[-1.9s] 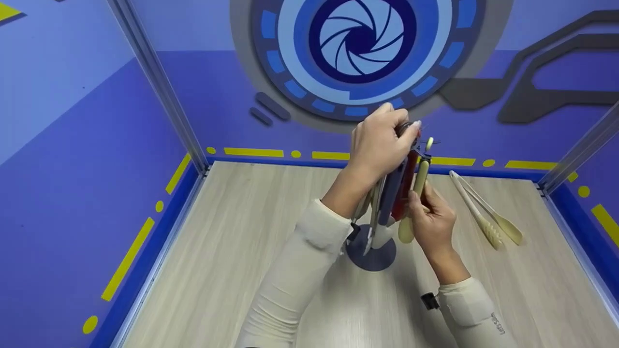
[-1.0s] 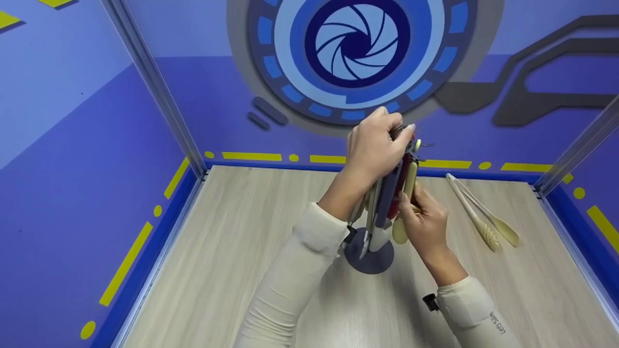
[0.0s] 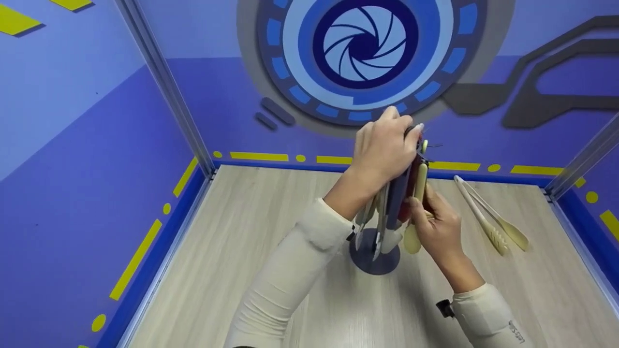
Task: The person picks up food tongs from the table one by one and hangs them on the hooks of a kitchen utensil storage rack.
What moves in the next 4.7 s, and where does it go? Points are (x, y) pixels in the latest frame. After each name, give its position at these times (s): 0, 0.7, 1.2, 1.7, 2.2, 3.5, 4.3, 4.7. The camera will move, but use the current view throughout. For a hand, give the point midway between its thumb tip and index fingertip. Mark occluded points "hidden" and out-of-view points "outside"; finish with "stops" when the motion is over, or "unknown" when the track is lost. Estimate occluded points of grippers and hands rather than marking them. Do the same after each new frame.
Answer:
cream food tongs: (490, 217) (490, 217) (490, 217) (490, 217) (490, 215) (476, 224) stops
right hand: (416, 195) (414, 195) (427, 203) (448, 207) (482, 207) (468, 228) stops

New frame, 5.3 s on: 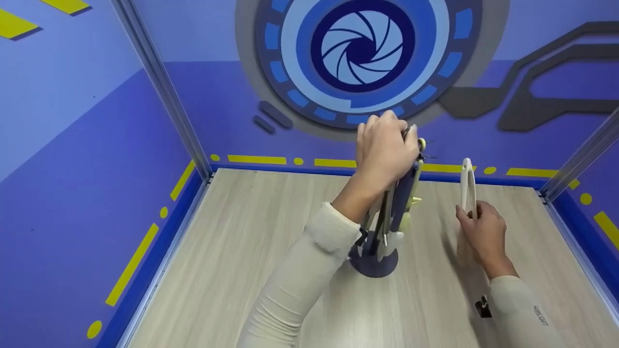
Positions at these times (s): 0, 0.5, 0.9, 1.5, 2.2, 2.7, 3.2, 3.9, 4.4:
cream food tongs: (468, 211) (452, 205) (448, 206) (451, 207) (441, 204) (438, 203) (433, 202) (424, 201) (422, 201)
right hand: (464, 212) (450, 206) (446, 209) (443, 209) (435, 204) (432, 204) (426, 203) (419, 198) (418, 200)

